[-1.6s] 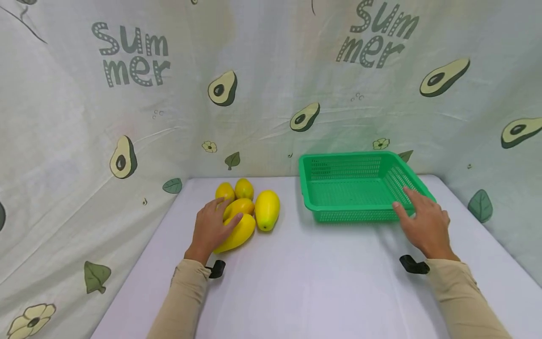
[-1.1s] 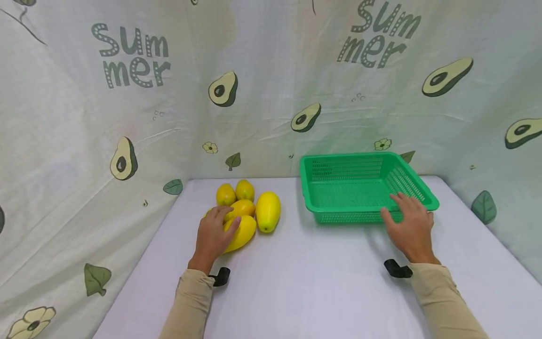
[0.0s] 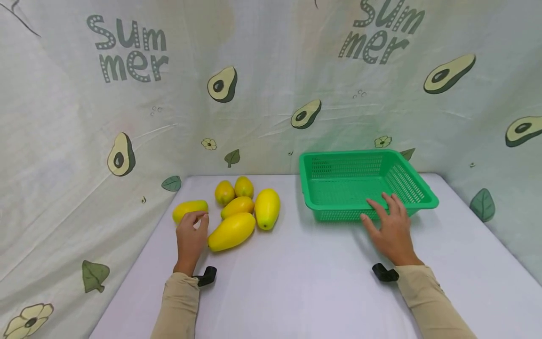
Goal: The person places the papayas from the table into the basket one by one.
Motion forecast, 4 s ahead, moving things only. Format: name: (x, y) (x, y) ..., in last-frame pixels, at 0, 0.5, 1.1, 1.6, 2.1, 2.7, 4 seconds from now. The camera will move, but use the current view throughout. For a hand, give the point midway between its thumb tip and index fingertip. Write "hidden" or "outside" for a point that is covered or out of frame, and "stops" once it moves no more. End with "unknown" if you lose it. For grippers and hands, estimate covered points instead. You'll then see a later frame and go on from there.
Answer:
left hand: (204, 216) (190, 214) (184, 211) (182, 210) (185, 212) stops

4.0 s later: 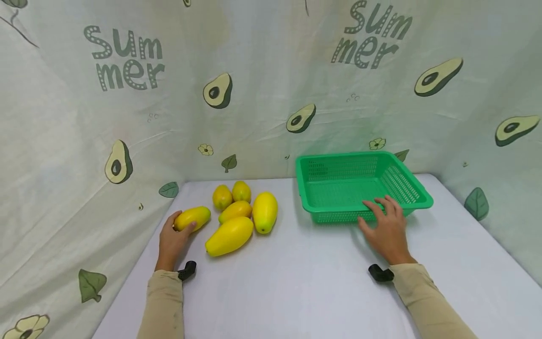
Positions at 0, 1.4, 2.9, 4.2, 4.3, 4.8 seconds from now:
small yellow papaya: (192, 219) (207, 201) (248, 189) (282, 181) (284, 181) (295, 177)
left hand: (184, 217) (201, 200) (246, 189) (281, 178) (283, 178) (295, 174)

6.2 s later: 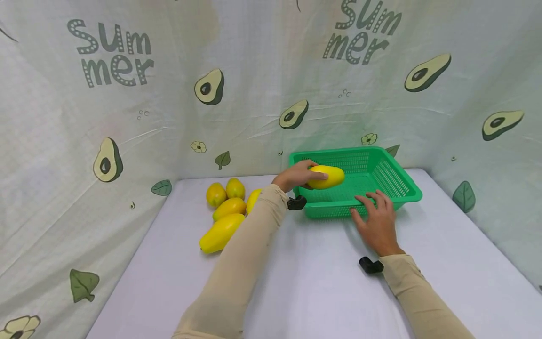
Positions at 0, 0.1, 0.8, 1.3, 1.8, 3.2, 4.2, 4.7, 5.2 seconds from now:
small yellow papaya: (325, 177) (326, 178) (337, 179) (346, 181) (355, 193) stops
left hand: (327, 173) (328, 174) (337, 175) (343, 176) (344, 174) (287, 182) (259, 197) (234, 194) (215, 210)

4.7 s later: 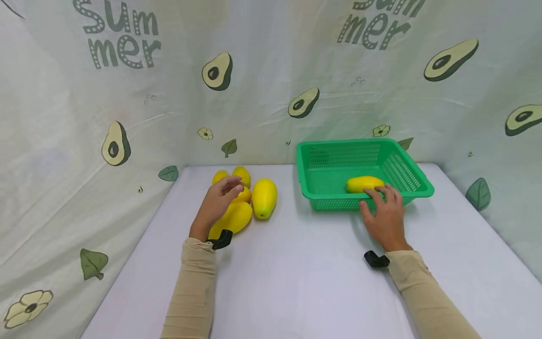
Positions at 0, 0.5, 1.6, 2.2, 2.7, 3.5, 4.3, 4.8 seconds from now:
large yellow papaya: (229, 220) (229, 220) (229, 220) (231, 223) (231, 225) (230, 224) (229, 220) (229, 208)
left hand: (241, 184) (221, 199) (218, 213) (221, 217) (224, 221) (223, 220) (220, 216) (219, 206)

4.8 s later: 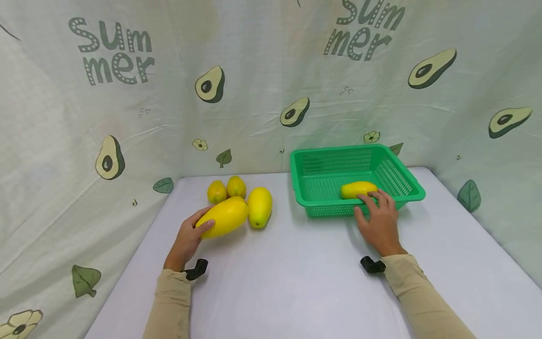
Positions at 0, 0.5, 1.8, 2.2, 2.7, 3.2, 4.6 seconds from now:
large yellow papaya: (222, 217) (229, 211) (258, 195) (270, 188) (286, 183) (295, 178) (314, 169)
left hand: (213, 215) (222, 207) (252, 190) (266, 184) (283, 178) (293, 172) (318, 161)

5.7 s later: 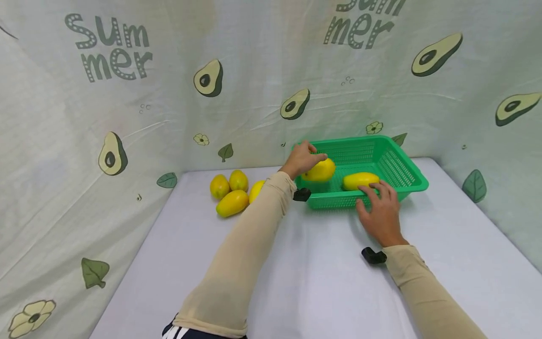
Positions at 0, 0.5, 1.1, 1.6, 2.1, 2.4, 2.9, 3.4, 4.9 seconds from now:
large yellow papaya: (318, 169) (333, 179) stops
left hand: (324, 153) (314, 153) (298, 157) (282, 169) (270, 181) (265, 188) (256, 198) (257, 210) (260, 202)

